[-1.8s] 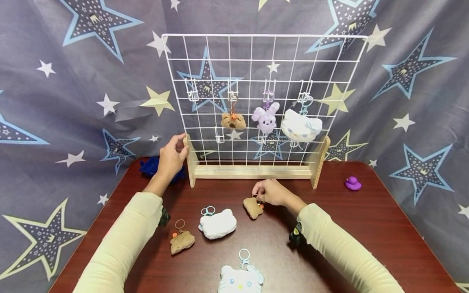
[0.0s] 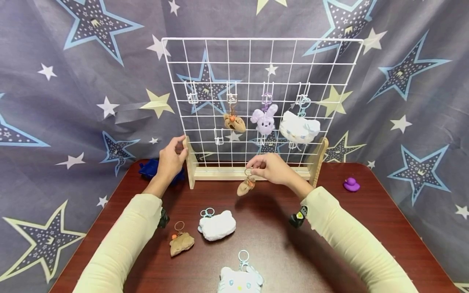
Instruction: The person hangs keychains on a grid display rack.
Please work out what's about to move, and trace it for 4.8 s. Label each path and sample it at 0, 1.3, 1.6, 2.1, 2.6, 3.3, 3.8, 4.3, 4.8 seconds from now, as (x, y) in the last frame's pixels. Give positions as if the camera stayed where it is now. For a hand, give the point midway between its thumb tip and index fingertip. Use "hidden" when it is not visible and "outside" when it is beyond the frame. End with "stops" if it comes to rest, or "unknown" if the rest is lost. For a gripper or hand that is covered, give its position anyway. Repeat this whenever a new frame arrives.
brown capybara plush keychain: (245, 186) (228, 169) (227, 158) (217, 148) (205, 141) (187, 127) (188, 127) (194, 124) (193, 123)
right hand: (244, 170) (227, 148) (222, 140) (212, 127) (200, 116) (186, 100) (186, 100) (189, 99) (195, 108)

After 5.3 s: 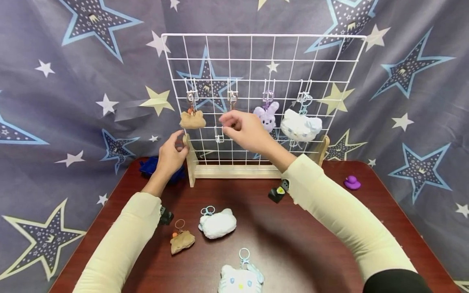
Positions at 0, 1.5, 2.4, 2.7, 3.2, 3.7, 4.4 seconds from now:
left hand: (182, 138) (179, 207) (176, 224) (177, 225) (178, 226) (178, 224) (181, 215)
right hand: (217, 126) (317, 167) stops

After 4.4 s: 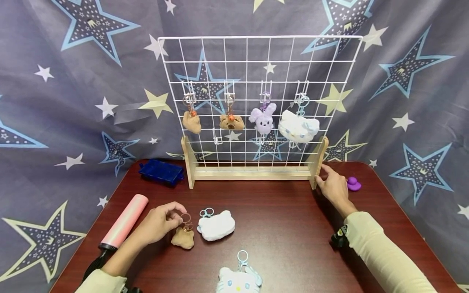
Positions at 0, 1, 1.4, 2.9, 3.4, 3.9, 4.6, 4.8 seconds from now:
brown capybara plush keychain: (183, 237) (203, 202) (209, 193) (217, 162) (217, 156) stops
left hand: (179, 217) (194, 185) (200, 175) (209, 145) (204, 148) (198, 162) (199, 184) (201, 193)

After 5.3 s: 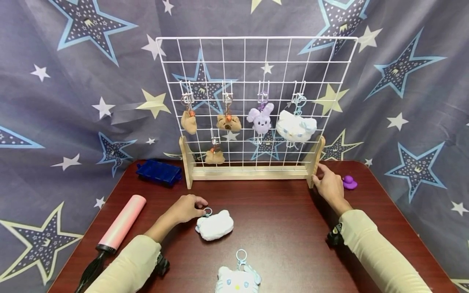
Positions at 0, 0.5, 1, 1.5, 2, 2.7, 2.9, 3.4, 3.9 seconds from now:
white Hello Kitty plush keychain: (215, 225) (214, 225) (214, 225) (215, 225) (216, 223) (218, 220) (220, 218) (228, 206) (233, 202)
left hand: (202, 209) (203, 211) (201, 211) (203, 205) (208, 199) (216, 195) (217, 193) (222, 187) (228, 181)

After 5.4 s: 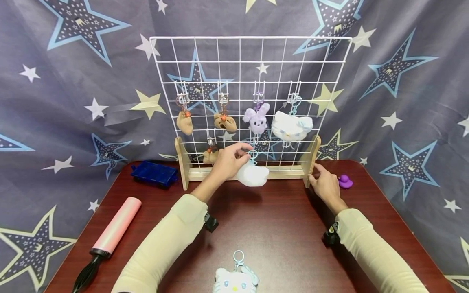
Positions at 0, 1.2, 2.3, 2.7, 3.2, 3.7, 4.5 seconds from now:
white Hello Kitty plush keychain: (252, 174) (255, 163) stops
left hand: (247, 152) (242, 147) (229, 177) (231, 197) (235, 221) (236, 243) (235, 254)

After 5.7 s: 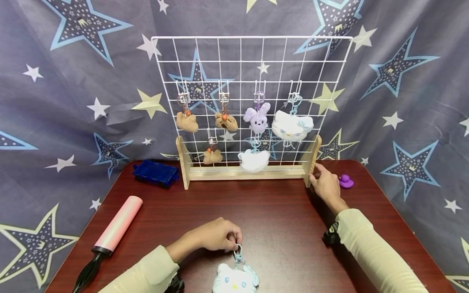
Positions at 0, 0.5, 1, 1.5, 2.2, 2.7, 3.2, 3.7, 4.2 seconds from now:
white Hello Kitty plush keychain: (235, 280) (235, 276) (236, 267) (242, 249) (258, 222) (260, 217) (267, 211) (278, 201) (286, 186)
left hand: (232, 247) (233, 242) (238, 233) (244, 219) (253, 204) (259, 197) (268, 189) (277, 177) (284, 161)

